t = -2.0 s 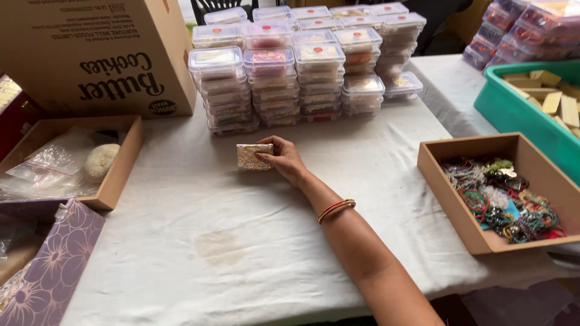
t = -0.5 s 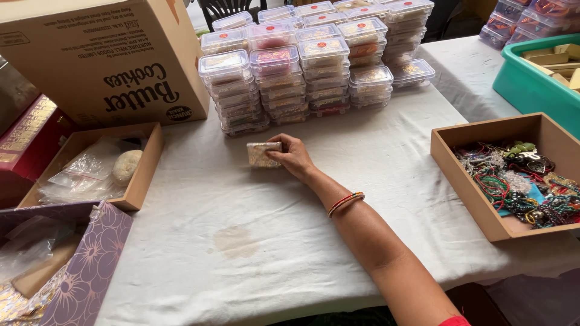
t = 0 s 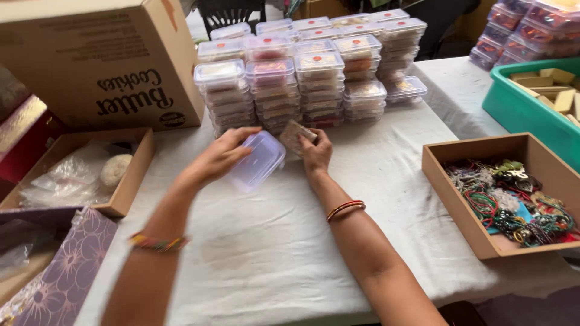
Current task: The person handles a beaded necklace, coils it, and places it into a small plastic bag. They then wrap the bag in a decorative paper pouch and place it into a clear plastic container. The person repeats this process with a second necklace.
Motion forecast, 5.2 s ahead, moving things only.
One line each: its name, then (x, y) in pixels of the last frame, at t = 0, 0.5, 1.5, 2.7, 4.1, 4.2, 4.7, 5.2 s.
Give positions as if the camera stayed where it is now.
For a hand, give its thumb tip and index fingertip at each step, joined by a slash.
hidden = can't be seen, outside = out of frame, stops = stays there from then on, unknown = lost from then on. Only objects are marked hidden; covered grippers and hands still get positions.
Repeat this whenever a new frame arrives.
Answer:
gold patterned paper pouch: (295, 137) (297, 137) (267, 148) (266, 173) hidden hidden hidden (264, 164)
clear plastic lidded container: (256, 161) (264, 149) (252, 150) (259, 161) (278, 167) (277, 162) (260, 158) (257, 159)
left hand: (249, 151)/(256, 132) (268, 183)/(247, 127) (242, 145)/(241, 144) (256, 153)/(250, 146) (271, 180)/(269, 160) (270, 171)/(266, 154) (265, 160)/(251, 139) (261, 159)/(253, 151)
right hand: (298, 133)/(303, 129) (299, 135)/(304, 130) (271, 151)/(273, 141) (273, 162)/(277, 160) (281, 183)/(276, 157) (281, 181)/(276, 154) (274, 163)/(275, 136) (276, 158)/(270, 141)

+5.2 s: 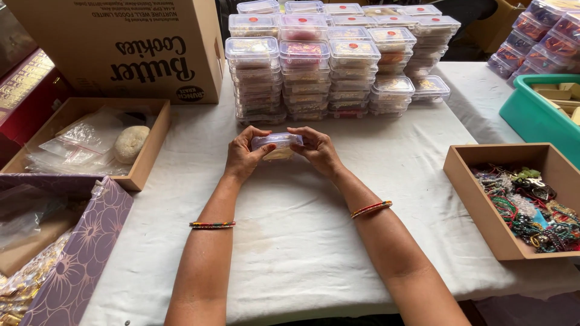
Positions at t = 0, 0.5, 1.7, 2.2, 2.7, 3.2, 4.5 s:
clear plastic lidded container: (276, 146) (277, 145) (412, 76) (393, 73) stops
pale pink beaded necklace: (522, 206) (522, 206) (522, 206) (522, 206) (522, 206) (522, 206) (520, 183)
left hand: (277, 146)/(268, 137) (277, 145)/(269, 136) (283, 158)/(271, 149) stops
right hand: (290, 147)/(286, 129) (290, 145)/(287, 129) (433, 83)/(428, 76) (412, 80)/(409, 72) (421, 92)/(426, 72) (559, 169)/(577, 155) (532, 166)/(531, 161)

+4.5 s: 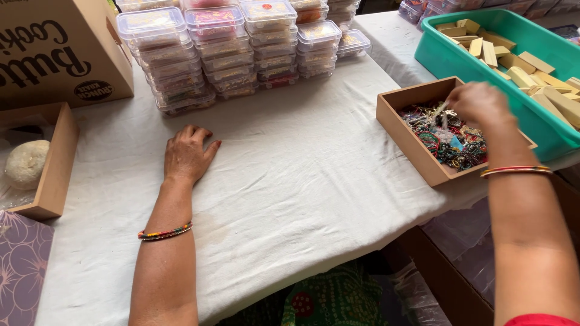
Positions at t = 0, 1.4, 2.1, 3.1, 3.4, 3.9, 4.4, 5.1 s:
pale pink beaded necklace: (442, 125) (210, 136) (215, 144) (226, 135) (225, 138) (225, 138) (218, 146) (244, 117)
left hand: (221, 143)/(210, 137) (197, 127)/(187, 124) (199, 137)/(202, 131) (229, 128)/(226, 127) (225, 127)/(225, 134) (226, 129)/(223, 128) (157, 111)/(162, 115) (144, 127)/(140, 125)
right hand: (450, 107)/(449, 102) (242, 119)/(242, 100) (239, 138)/(242, 134) (232, 129)/(232, 128) (231, 134)/(229, 130) (233, 133)/(234, 129) (273, 94)/(273, 93) (334, 89)/(336, 85)

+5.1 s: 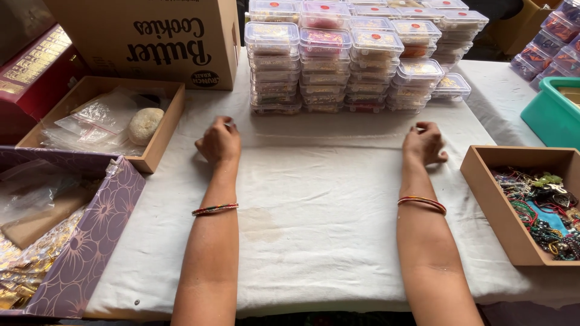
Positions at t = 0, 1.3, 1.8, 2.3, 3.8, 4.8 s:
pale pink beaded necklace: (322, 137) (330, 135) (328, 136) (328, 139) (347, 140) (345, 153)
left hand: (231, 124)/(228, 121) (292, 145)/(276, 123) (264, 134)/(249, 125) (257, 137)/(256, 135) (293, 147)/(299, 153) (288, 136)/(295, 131)
right hand: (413, 129)/(416, 126) (371, 132)/(392, 121) (395, 137)/(393, 128) (413, 124)/(416, 117) (300, 145)/(298, 138) (296, 153)/(297, 147)

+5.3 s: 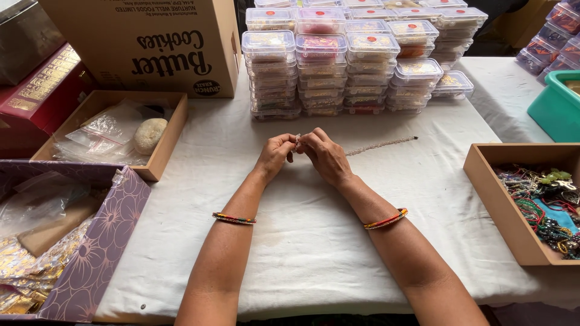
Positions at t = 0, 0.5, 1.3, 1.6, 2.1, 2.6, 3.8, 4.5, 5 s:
pale pink beaded necklace: (300, 143) (299, 144) (293, 141) (296, 148) (293, 118) (296, 132) (304, 136) (290, 130) (291, 124)
left hand: (293, 141)/(302, 143) (293, 139)/(299, 148) (282, 131)/(294, 135) (285, 134)/(300, 146) (275, 126)/(300, 114) (288, 132)/(298, 131) (297, 135)/(308, 145) (285, 130)/(294, 130) (284, 134)/(296, 121)
right hand: (299, 147)/(300, 141) (302, 142)/(304, 140) (295, 148)/(303, 145) (303, 139)/(309, 132) (309, 137)/(309, 137) (299, 146)/(301, 143) (314, 133)/(314, 136) (299, 147)/(305, 136) (297, 149)/(299, 143)

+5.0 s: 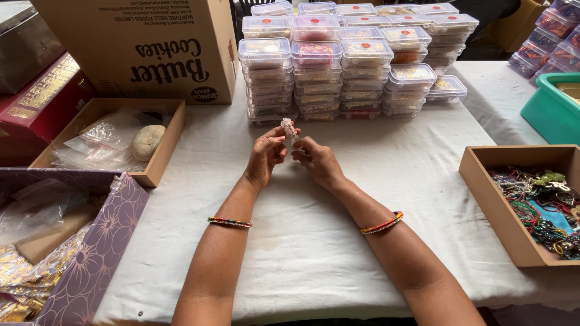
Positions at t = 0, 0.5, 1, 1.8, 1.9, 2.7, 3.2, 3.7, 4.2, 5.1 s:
pale pink beaded necklace: (288, 129) (296, 135) (296, 152) (297, 153) (297, 153) (287, 147) (292, 155) (297, 149) (293, 144) (286, 150)
left hand: (281, 138)/(294, 125) (288, 142)/(298, 137) (297, 161)/(301, 151) (300, 161)/(300, 149) (298, 161)/(299, 150) (289, 145)/(289, 140) (292, 149)/(294, 142) (297, 148)/(299, 139) (289, 141)/(289, 134) (287, 139)/(284, 137)
right hand: (295, 153)/(297, 147) (295, 149)/(296, 142) (294, 154)/(290, 139) (296, 157)/(294, 142) (297, 155)/(296, 142) (300, 146)/(297, 139) (300, 153)/(299, 148) (305, 147)/(301, 141) (307, 152)/(307, 138) (298, 162)/(295, 159)

